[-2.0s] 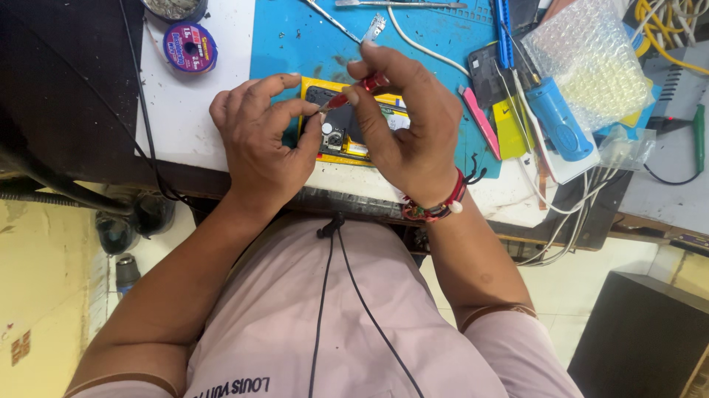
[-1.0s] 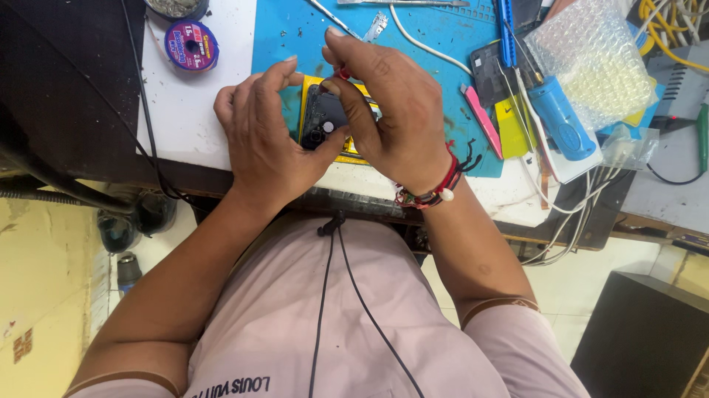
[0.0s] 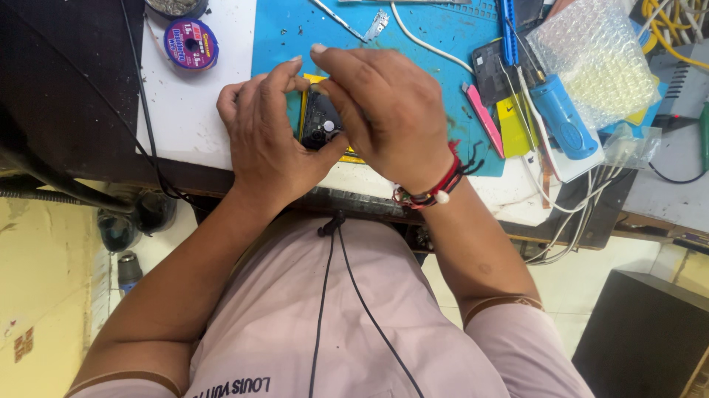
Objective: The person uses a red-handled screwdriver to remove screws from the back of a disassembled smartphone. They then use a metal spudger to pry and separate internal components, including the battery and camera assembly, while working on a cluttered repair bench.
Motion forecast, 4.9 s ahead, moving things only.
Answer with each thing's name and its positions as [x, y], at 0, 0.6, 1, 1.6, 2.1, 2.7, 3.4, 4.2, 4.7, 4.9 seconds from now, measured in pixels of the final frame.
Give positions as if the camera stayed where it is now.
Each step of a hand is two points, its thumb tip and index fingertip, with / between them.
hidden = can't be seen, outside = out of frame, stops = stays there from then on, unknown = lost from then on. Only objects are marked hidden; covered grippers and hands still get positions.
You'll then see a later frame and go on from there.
red-handled screwdriver: hidden hidden hidden [369, 65] [416, 86] [499, 60] [404, 45] [419, 84] [423, 111] [475, 104]
opened black smartphone: [332, 122] [329, 138] [335, 140] [356, 125] [360, 125] [360, 125] [356, 126] [373, 129] stops
left hand: [348, 137]/[295, 59] [354, 166]/[290, 52] [352, 167]/[292, 54] [359, 163]/[297, 51] [375, 98]/[368, 100] [332, 53]/[335, 58] [312, 91]/[308, 79] [353, 102]/[348, 88] [372, 119]/[369, 109] [391, 165]/[388, 93]
right hand: [324, 83]/[326, 53] [320, 78]/[331, 67] [315, 78]/[331, 62] [346, 75]/[370, 63] [428, 84]/[425, 72] [508, 63]/[526, 42] [402, 47]/[427, 21] [424, 87]/[464, 58] [423, 111]/[462, 77] [468, 112]/[509, 77]

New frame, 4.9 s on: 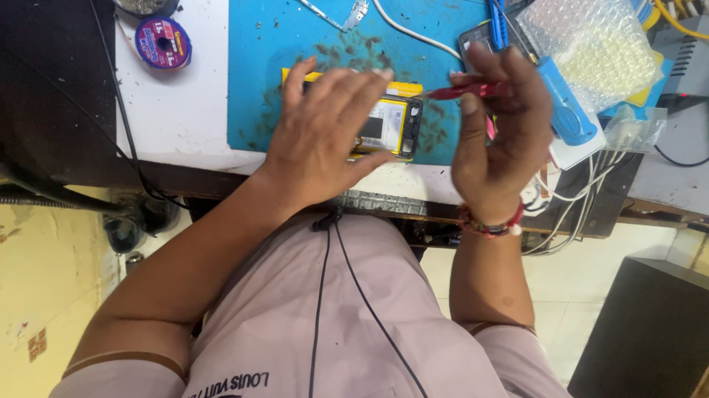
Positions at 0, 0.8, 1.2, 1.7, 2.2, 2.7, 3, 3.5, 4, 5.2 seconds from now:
red-handled screwdriver: [470, 91] [460, 91] [451, 95] [447, 92] [451, 6] [472, 64] [459, 90] [463, 88] [459, 102] [451, 110]
opened black smartphone: [368, 123] [357, 119] [357, 118] [356, 119] [337, 109] [350, 109] stops
left hand: [387, 156]/[380, 82] [386, 167]/[380, 112] [388, 162]/[381, 111] [384, 164]/[380, 114] [371, 152]/[365, 98] [383, 105]/[373, 74] [386, 100]/[379, 95] [378, 106]/[377, 65] [378, 109]/[377, 105] [382, 124]/[374, 116]
right hand: [463, 99]/[504, 60] [432, 93]/[461, 85] [436, 98]/[462, 93] [437, 95]/[460, 89] [456, 1]/outside [486, 65]/[519, 41] [483, 92]/[509, 69] [485, 93]/[513, 72] [472, 105]/[516, 75] [453, 115]/[502, 77]

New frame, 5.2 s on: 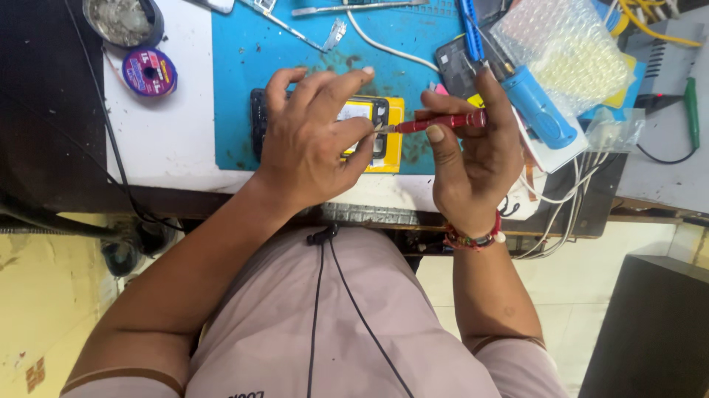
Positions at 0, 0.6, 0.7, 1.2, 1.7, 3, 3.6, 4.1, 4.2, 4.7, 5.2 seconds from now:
red-handled screwdriver: [434, 123] [424, 132] [424, 133] [429, 149] [442, 151] [433, 139] [425, 138] [415, 135] [416, 134] [413, 132] [448, 83]
opened black smartphone: [341, 119] [322, 124] stops
left hand: [370, 139]/[362, 131] [380, 167]/[373, 141] [380, 167]/[374, 142] [386, 155]/[380, 141] [381, 150]/[377, 140] [387, 169]/[380, 133] [384, 169]/[380, 141] [385, 165]/[380, 137] [385, 163]/[380, 135] [382, 166]/[378, 139] [382, 167]/[378, 142]
right hand: [437, 127]/[481, 89] [420, 136]/[436, 107] [419, 137]/[432, 110] [436, 159]/[461, 140] [445, 159]/[478, 142] [439, 148]/[465, 127] [426, 143]/[447, 123] [414, 142]/[440, 136] [419, 138]/[441, 133] [412, 135]/[451, 142] [428, 91]/[444, 77]

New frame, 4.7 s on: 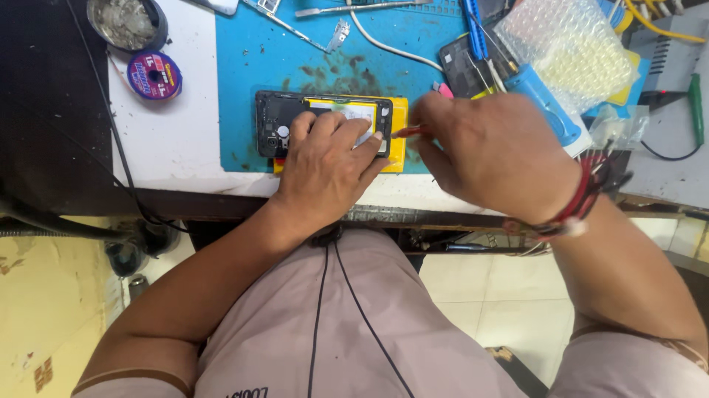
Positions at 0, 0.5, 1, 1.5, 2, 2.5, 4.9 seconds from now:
red-handled screwdriver: [414, 132] [448, 83] [428, 21] [438, 109] [434, 132] [441, 104] hidden
left hand: [383, 165]/[379, 139] [384, 166]/[379, 141] [393, 171]/[384, 144] [373, 129]/[370, 119] [369, 141]/[367, 134] [298, 115]/[253, 62] [341, 172]/[339, 165]
right hand: [413, 134]/[452, 141] [428, 90]/[444, 77] [435, 19]/outside [461, 102]/[475, 71] [440, 131]/[483, 93] [441, 107]/[472, 77] [314, 41]/[317, 45]

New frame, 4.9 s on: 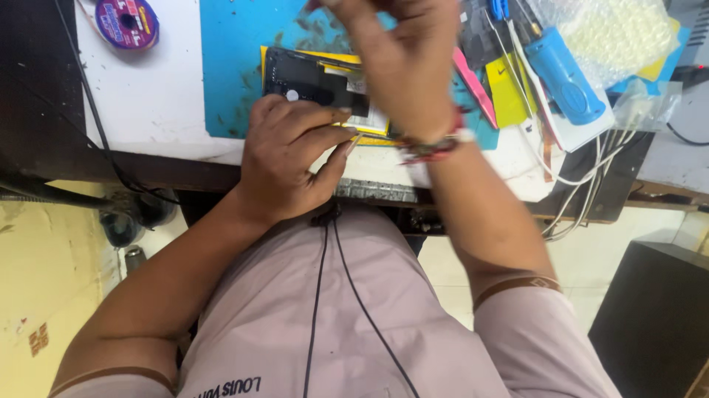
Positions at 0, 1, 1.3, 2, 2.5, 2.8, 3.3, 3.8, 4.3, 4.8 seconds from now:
red-handled screwdriver: hidden [427, 86] [423, 103] [460, 108] [453, 105] [439, 103] [445, 98] [437, 102] [420, 1] outside
opened black smartphone: [328, 94] [328, 94] [328, 94] [338, 96] [339, 94] [340, 94] [342, 94] [341, 95] stops
left hand: [348, 144]/[346, 136] [348, 119]/[348, 106] [344, 120]/[340, 115] [382, 151]/[373, 121] [381, 151]/[373, 119] [381, 148]/[375, 118] [384, 146]/[378, 116] [384, 149]/[377, 119] [322, 86]/[269, 10] [298, 74]/outside
right hand: outside [442, 76]/[476, 53] [415, 101]/[468, 70] [462, 113]/[495, 82] [428, 99]/[453, 83] [439, 107]/[473, 96] [436, 100]/[478, 106] [432, 104]/[469, 97] [401, 8]/outside outside

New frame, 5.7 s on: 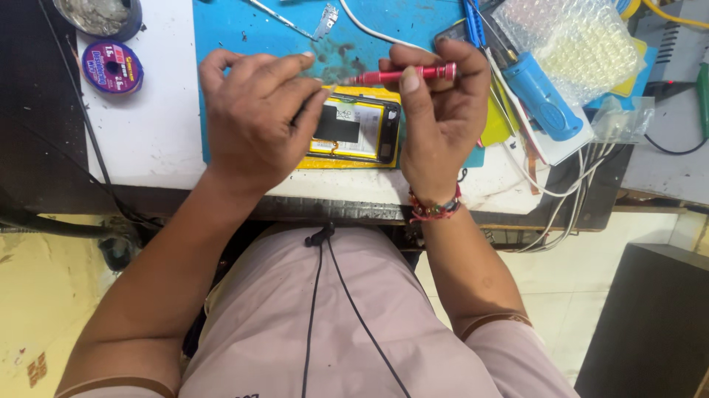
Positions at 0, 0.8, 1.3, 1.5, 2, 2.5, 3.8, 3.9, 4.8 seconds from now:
red-handled screwdriver: [397, 75] [401, 97] [406, 112] [406, 113] [405, 115] [422, 121] [421, 158] [413, 163] [412, 166]
left hand: [315, 95]/[309, 90] [332, 106]/[326, 104] [343, 111]/[335, 107] [343, 113]/[337, 108] [344, 115]/[338, 108] [372, 141]/[361, 121] [380, 166]/[371, 141] [379, 165]/[372, 140] [383, 166]/[373, 147]
right hand: [410, 75]/[436, 52] [402, 99]/[433, 76] [401, 117]/[439, 92] [402, 114]/[437, 91] [404, 115]/[436, 92] [426, 129]/[456, 89] [423, 168]/[455, 171] [417, 173]/[437, 165] [415, 173]/[444, 175]

